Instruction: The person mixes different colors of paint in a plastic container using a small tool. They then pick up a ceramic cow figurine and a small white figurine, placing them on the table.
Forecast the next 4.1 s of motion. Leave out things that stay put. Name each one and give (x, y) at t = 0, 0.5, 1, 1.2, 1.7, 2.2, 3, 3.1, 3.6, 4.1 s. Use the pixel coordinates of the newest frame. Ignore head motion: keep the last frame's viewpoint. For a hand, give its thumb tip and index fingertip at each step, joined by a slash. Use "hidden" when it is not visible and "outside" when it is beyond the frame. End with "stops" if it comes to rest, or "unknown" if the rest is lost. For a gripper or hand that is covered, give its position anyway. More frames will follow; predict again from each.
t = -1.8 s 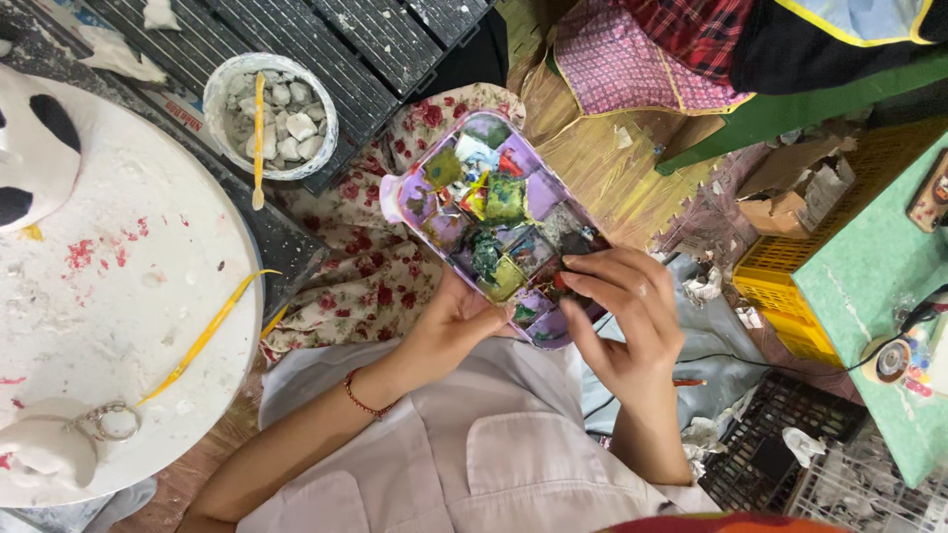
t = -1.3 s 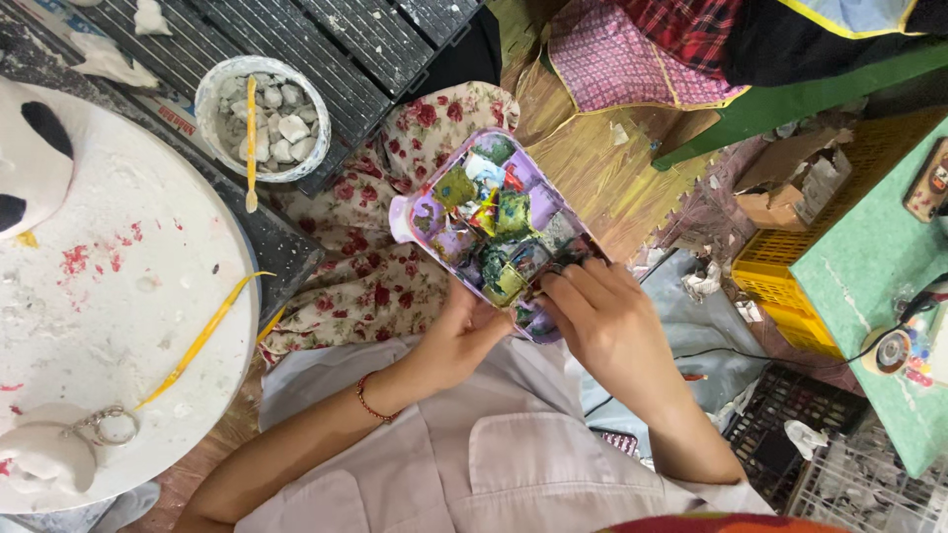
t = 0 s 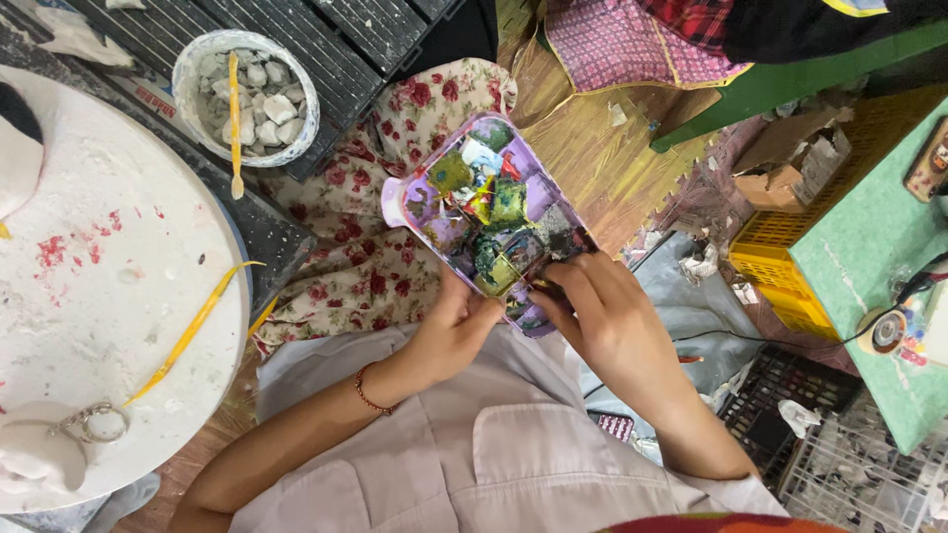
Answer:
olive dried paint scrap: (556, 283) (553, 292) (551, 290) (551, 289) (555, 288) (552, 294) (556, 300) (556, 300) (559, 304) (568, 304)
right hand: (537, 302)/(553, 279) (540, 301)/(549, 287) (542, 286)/(554, 281) (542, 284)/(555, 278) (548, 283)/(559, 280) (547, 292)/(560, 281) (539, 318)/(528, 295) (543, 315)/(533, 295) (552, 296)/(556, 289) (558, 282)/(564, 282)

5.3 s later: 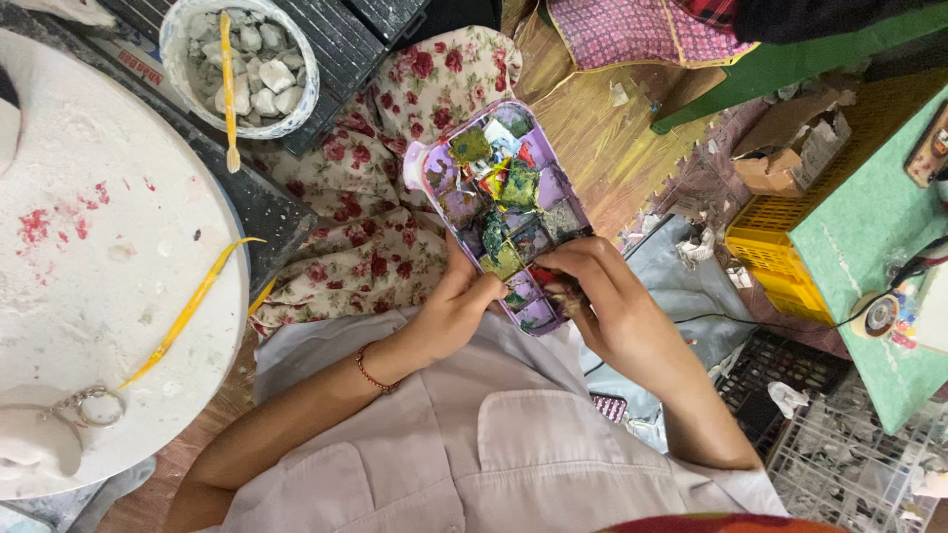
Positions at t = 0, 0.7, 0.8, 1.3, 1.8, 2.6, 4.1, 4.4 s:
purple plastic paint palette: (508, 213) (505, 205) (502, 203) (499, 193) (498, 197) (510, 206) (507, 211) (501, 207)
red dried paint piece: (542, 275) hidden hidden hidden (530, 256) hidden (551, 270) (544, 266)
olive dried paint scrap: (564, 295) (556, 282) (555, 280) (550, 272) (537, 280) hidden (581, 290) (568, 291)
left hand: (499, 285)/(485, 216) (493, 276)/(467, 204) (492, 275)/(461, 203) (492, 265)/(470, 202) (493, 265)/(469, 204) (496, 270)/(475, 206) (498, 278)/(486, 221) (498, 284)/(469, 214)
right hand: (553, 298)/(549, 262) (543, 298)/(541, 264) (537, 307)/(537, 273) (540, 278)/(556, 250) (530, 285)/(542, 247) (529, 286)/(552, 267) (566, 282)/(583, 270) (565, 292)/(573, 268)

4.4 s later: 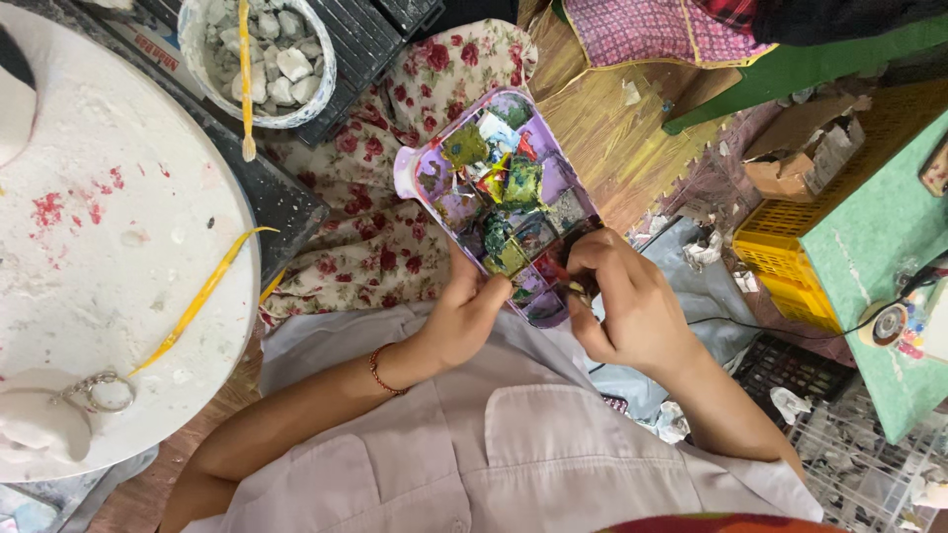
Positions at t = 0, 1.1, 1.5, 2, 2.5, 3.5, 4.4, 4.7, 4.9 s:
red dried paint piece: (552, 264) (572, 272) (574, 264) (578, 271) (583, 276) (562, 270) hidden hidden hidden
left hand: (505, 281)/(477, 209) (504, 281)/(495, 217) (503, 275)/(497, 221) (502, 278)/(498, 228) (501, 279)/(498, 226) (495, 269)/(473, 203) (492, 260)/(466, 194) (489, 257)/(464, 199) (491, 263)/(476, 205)
right hand: (572, 290)/(582, 266) (558, 264)/(571, 264) (578, 257)/(587, 258) (597, 264)/(600, 269) (608, 283)/(610, 283) (542, 270)/(570, 249) (537, 256)/(559, 254) (546, 275)/(539, 258) (534, 270)/(554, 257)

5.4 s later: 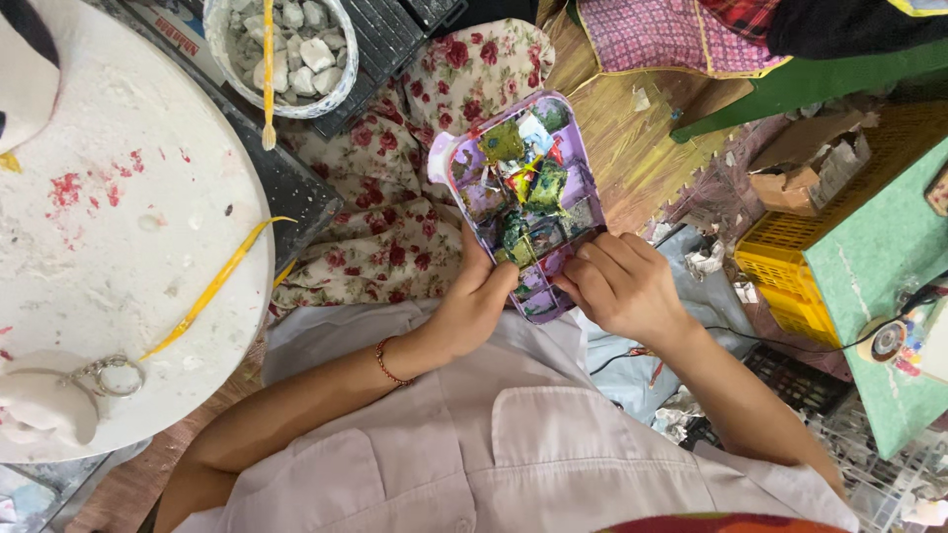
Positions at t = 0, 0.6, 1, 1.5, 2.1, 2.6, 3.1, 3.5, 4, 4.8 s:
purple plastic paint palette: (527, 204) (533, 212) (532, 214) (536, 218) (533, 215) (532, 216) (534, 218) (536, 216) (515, 198) (509, 192)
red dried paint piece: hidden hidden (590, 286) (587, 286) (589, 286) (589, 286) (591, 289) (591, 288) (572, 255) (587, 247)
dark pink dried paint piece: hidden hidden hidden (586, 256) (587, 256) (587, 256) (587, 258) (589, 258) (583, 244) (574, 219)
left hand: (509, 270)/(495, 206) (512, 269)/(502, 204) (513, 268)/(495, 198) (514, 271)/(495, 194) (509, 270)/(496, 198) (508, 271)/(497, 195) (508, 267)/(497, 198) (508, 269)/(489, 196) (500, 264)/(474, 198) (497, 258)/(465, 190)
right hand: (557, 279)/(578, 270) (562, 280)/(583, 280) (570, 274)/(582, 279) (591, 279)/(591, 285) (610, 282)/(599, 282) (623, 290)/(607, 285) (633, 292)/(610, 288) (630, 296)/(609, 288) (547, 254)/(585, 226) (577, 246)/(587, 243)

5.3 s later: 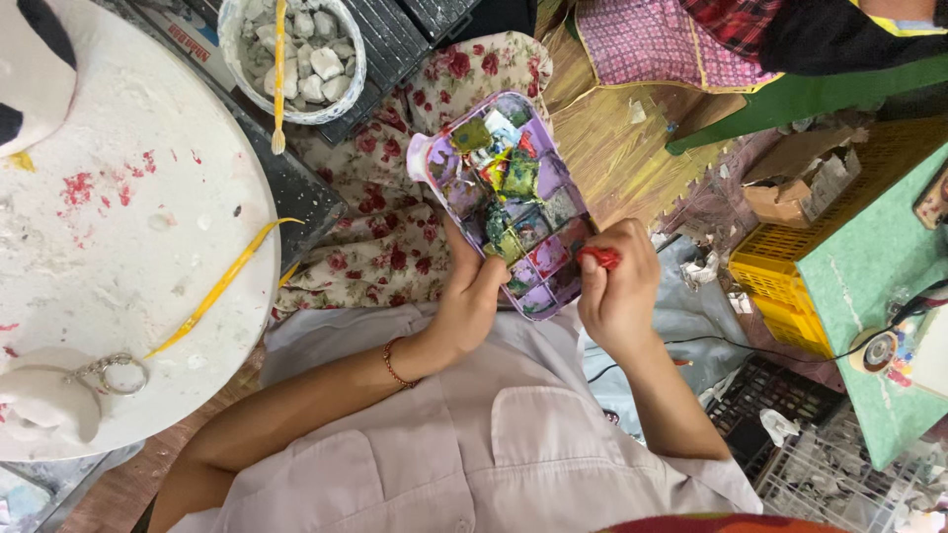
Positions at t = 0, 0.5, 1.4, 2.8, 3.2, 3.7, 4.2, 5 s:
purple plastic paint palette: (512, 203) (521, 202) (481, 153) (481, 160) (478, 161) (477, 157) (475, 161) (478, 154)
red dried paint piece: (598, 258) (539, 227) (491, 201) (483, 190) (480, 189) (476, 184) (474, 182) (471, 174)
dark pink dried paint piece: (575, 234) (574, 223) (572, 196) (541, 195) (536, 193) (539, 193) (539, 194) (554, 186)
left hand: (496, 260)/(474, 195) (505, 264)/(481, 198) (480, 246)/(484, 215) (469, 218)/(467, 181) (465, 212)/(446, 153) (460, 213)/(439, 148) (462, 207)/(440, 150) (502, 219)/(469, 156)
right hand: (584, 246)/(594, 246) (532, 240)/(567, 217) (563, 231)/(576, 199) (541, 209)/(547, 191) (529, 211)/(538, 197) (552, 200)/(567, 188) (535, 202)/(547, 191) (557, 188)/(565, 194)

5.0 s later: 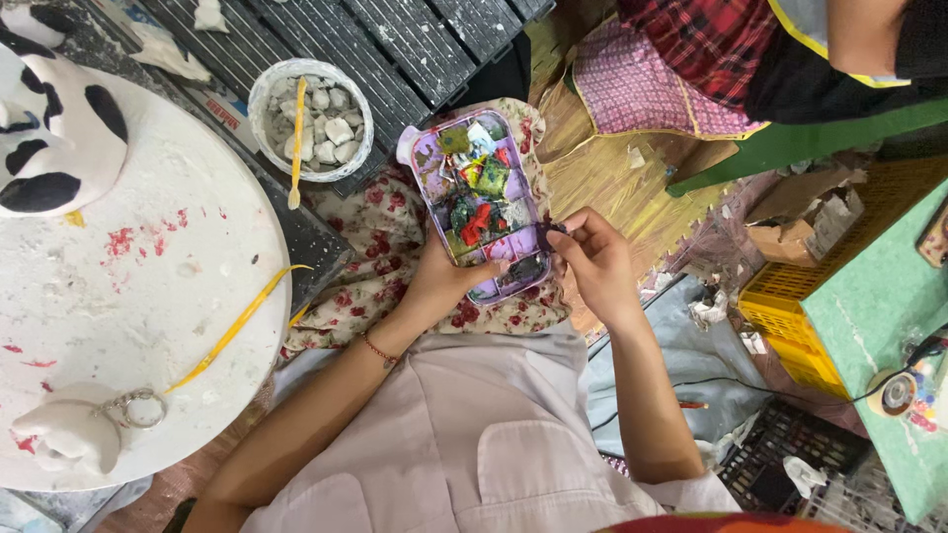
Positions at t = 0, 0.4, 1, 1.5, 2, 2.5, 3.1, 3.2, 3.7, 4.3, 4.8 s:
purple plastic paint palette: (481, 206) (484, 209) (481, 207) (491, 213) (491, 213) (494, 213) (498, 213) (499, 213) (495, 217) (418, 377) outside
red dried paint piece: (476, 224) (482, 225) (476, 223) (469, 221) (477, 211) (497, 207) (502, 203) (506, 201) (498, 207) (411, 355) outside
dark pink dried paint piece: (551, 234) (544, 240) (495, 259) (505, 264) (506, 264) (496, 267) hidden hidden hidden hidden outside
left hand: (504, 264)/(473, 208) (509, 266)/(473, 207) (497, 275)/(497, 223) (497, 281)/(494, 218) (498, 281)/(494, 223) (497, 283)/(496, 226) (497, 290)/(499, 231) (497, 289)/(496, 229) (498, 290)/(494, 245) (430, 492)/(410, 386) outside
right hand: (554, 236)/(562, 241) (546, 244)/(546, 241) (514, 267)/(503, 243) (478, 230)/(473, 206) (490, 226)/(478, 194) (500, 267)/(498, 246) (466, 260)/(476, 248) (464, 261)/(474, 251) (457, 267)/(467, 257) (349, 508)/(342, 488) outside

